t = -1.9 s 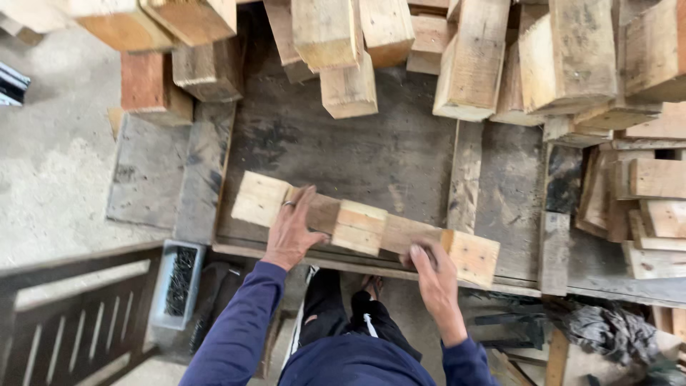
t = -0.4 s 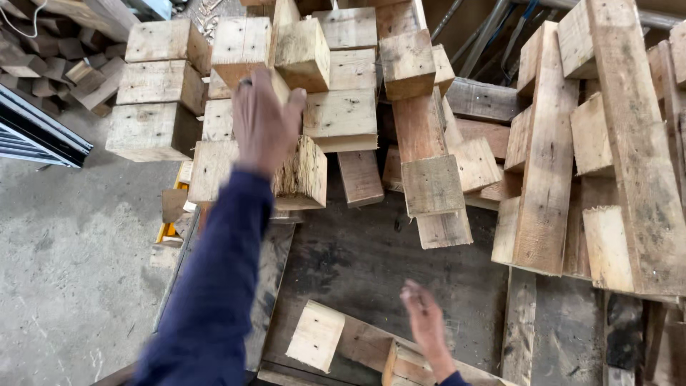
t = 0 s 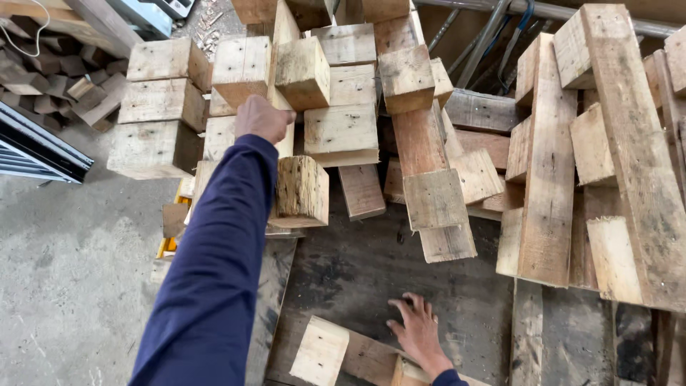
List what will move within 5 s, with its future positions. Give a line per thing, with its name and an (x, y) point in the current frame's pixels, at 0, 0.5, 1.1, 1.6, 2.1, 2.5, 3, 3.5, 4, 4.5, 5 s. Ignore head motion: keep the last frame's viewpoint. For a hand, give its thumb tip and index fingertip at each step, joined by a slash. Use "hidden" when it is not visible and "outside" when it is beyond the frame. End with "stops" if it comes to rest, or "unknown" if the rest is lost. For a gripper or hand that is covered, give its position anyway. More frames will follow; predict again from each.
wooden plank with three blocks: (405, 372) (405, 372) (405, 372) (405, 372) (405, 372) (427, 383) (412, 374) (387, 363) (400, 362) (431, 339) (403, 333)
wooden plank with three blocks: (292, 75) (314, 46) (288, 38) (224, 74) (238, 138) stops
left hand: (297, 107)/(278, 117) (286, 85)/(260, 105) (255, 70)/(261, 92) (214, 110)/(212, 126) (128, 173)/(146, 166) outside/(423, 376) outside/(448, 365) (401, 363)/(392, 341) outside/(431, 353) outside/(421, 365) (366, 379)/(365, 354)
right hand: (389, 319)/(390, 297) (390, 322)/(395, 306) (392, 321)/(397, 305) (396, 325)/(400, 304) (401, 321)/(406, 307) outside outside outside/(549, 379) outside/(540, 381) outside (439, 372)/(416, 349)

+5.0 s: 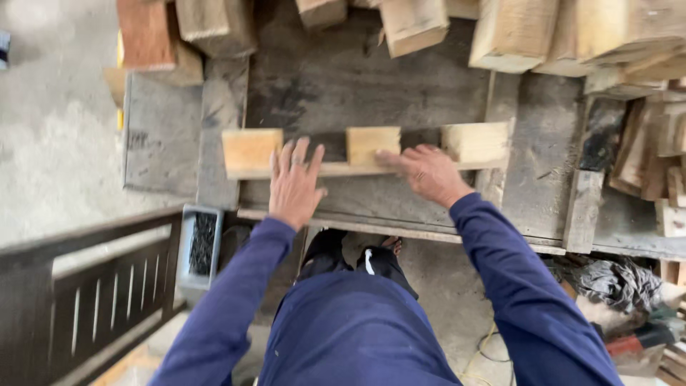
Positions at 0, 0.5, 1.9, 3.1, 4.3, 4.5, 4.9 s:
wooden plank with three blocks: (372, 151) (380, 159) (421, 214) (365, 179) (398, 159) (396, 155) (378, 176)
left hand: (335, 186)/(329, 159) (318, 189)/(309, 180) (448, 233)/(420, 176) (369, 184)/(393, 126) (229, 164)/(233, 159) (232, 160)/(234, 157) (227, 165)/(236, 160)
right hand: (408, 172)/(382, 153) (397, 181)/(368, 158) (461, 212)/(464, 198) (396, 188)/(402, 183) (483, 116)/(497, 113) (486, 124)/(497, 118) (475, 136)/(478, 127)

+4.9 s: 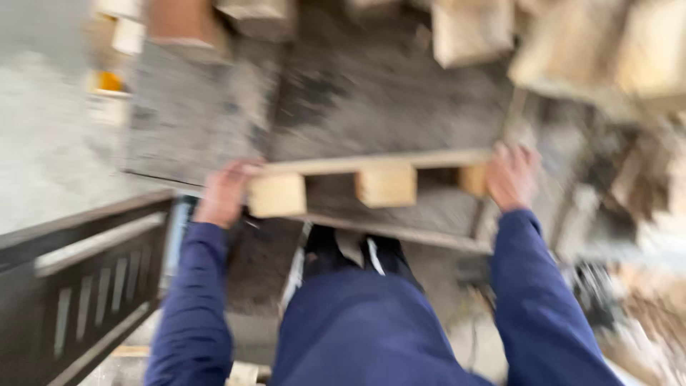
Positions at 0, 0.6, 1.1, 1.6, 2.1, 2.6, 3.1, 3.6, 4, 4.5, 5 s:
wooden plank with three blocks: (386, 180) (360, 173) (349, 155) (355, 144) (392, 147) stops
red and grey angle grinder: (620, 347) (620, 347) (620, 347) (620, 347) (620, 347) (605, 354) outside (595, 325) (498, 294) (431, 266) (363, 222)
left hand: (255, 171)/(262, 165) (403, 178)/(397, 136) (481, 191)/(500, 138) (493, 207)/(516, 149) (497, 377)/(497, 360) (491, 356)/(488, 337) (536, 385)/(541, 364) (542, 364)/(561, 356) (474, 345)/(474, 328) (450, 270)/(435, 251) (386, 224)/(377, 212)
right hand: (498, 157)/(501, 148) (526, 176)/(521, 164) (498, 263)/(492, 256) (482, 337)/(476, 329) (533, 352)/(532, 348) (560, 339)/(568, 349) outside/(589, 382) (554, 319)/(543, 309) (468, 296)/(473, 278) (423, 284)/(425, 248) (373, 254)/(375, 205)

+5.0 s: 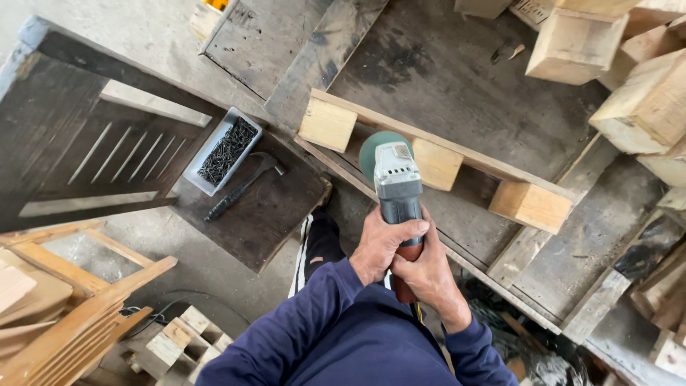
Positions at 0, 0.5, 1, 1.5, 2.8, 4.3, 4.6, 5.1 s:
red and grey angle grinder: (401, 209) (360, 160) (351, 145) (330, 129) (342, 137) (434, 171) (385, 146) (460, 187)
left hand: (422, 228)/(414, 212) (392, 195)/(393, 189) (385, 181)/(386, 175) (367, 168)/(370, 165) (377, 168)/(382, 167) (448, 205)/(445, 201) (420, 185)/(422, 185) (483, 218)/(479, 215)
right hand: (390, 256)/(414, 205) (364, 226)/(398, 180) (357, 215)/(390, 172) (341, 204)/(376, 161) (358, 207)/(389, 157) (418, 227)/(457, 189) (387, 212)/(421, 167) (443, 240)/(483, 206)

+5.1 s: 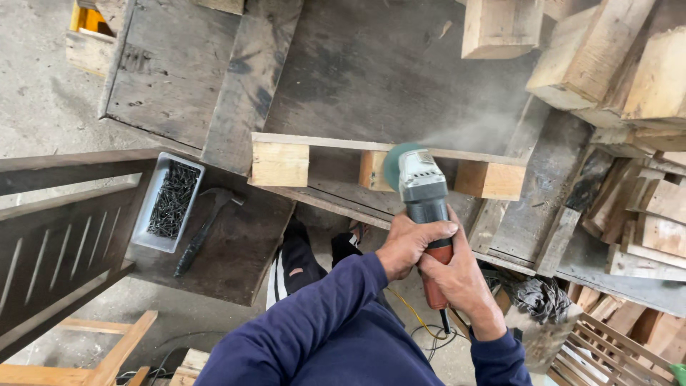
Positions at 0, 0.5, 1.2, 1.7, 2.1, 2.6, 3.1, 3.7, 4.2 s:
red and grey angle grinder: (428, 211) (407, 200) (349, 197) (340, 225) (318, 208) (296, 221) (299, 208) (297, 211) (312, 208)
left hand: (451, 225)/(445, 216) (444, 215)/(440, 209) (375, 210)/(372, 199) (360, 223)/(356, 208) (341, 224)/(341, 214) (319, 224)/(319, 212) (322, 219)/(323, 209) (321, 214)/(322, 203) (337, 225)/(337, 211)
right hand: (421, 255)/(447, 206) (410, 249)/(434, 195) (358, 250)/(375, 189) (339, 263)/(358, 201) (322, 263)/(341, 199) (304, 266)/(314, 197) (308, 263)/(325, 196) (302, 254)/(314, 185) (323, 267)/(339, 202)

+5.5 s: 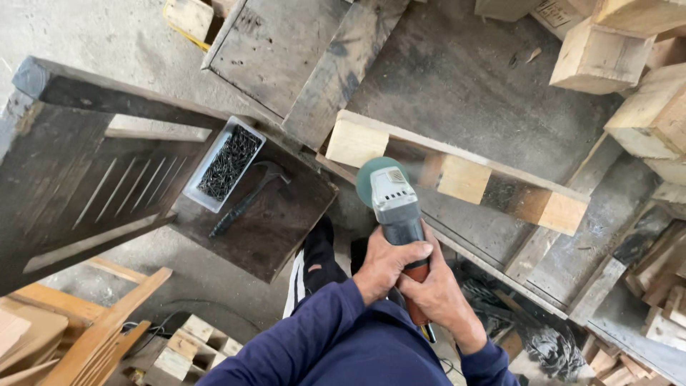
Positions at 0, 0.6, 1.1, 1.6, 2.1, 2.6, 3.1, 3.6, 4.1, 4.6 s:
red and grey angle grinder: (402, 229) (412, 208) (408, 212) (475, 226) (527, 229) (578, 248) (621, 263) (595, 249) (640, 267) (587, 260)
left hand: (424, 241)/(415, 221) (425, 228)/(421, 215) (430, 230)/(423, 215) (499, 248)/(489, 236) (546, 247)/(535, 237) (602, 269)/(584, 256) (648, 282)/(630, 273) (628, 269)/(611, 264) (665, 288)/(645, 280) (614, 285)/(591, 266)
right hand: (395, 274)/(420, 218) (406, 261)/(431, 202) (405, 263)/(430, 203) (464, 271)/(495, 227) (518, 269)/(546, 226) (574, 289)/(598, 248) (611, 297)/(636, 261) (601, 296)/(619, 250) (632, 302)/(650, 269) (580, 306)/(604, 259)

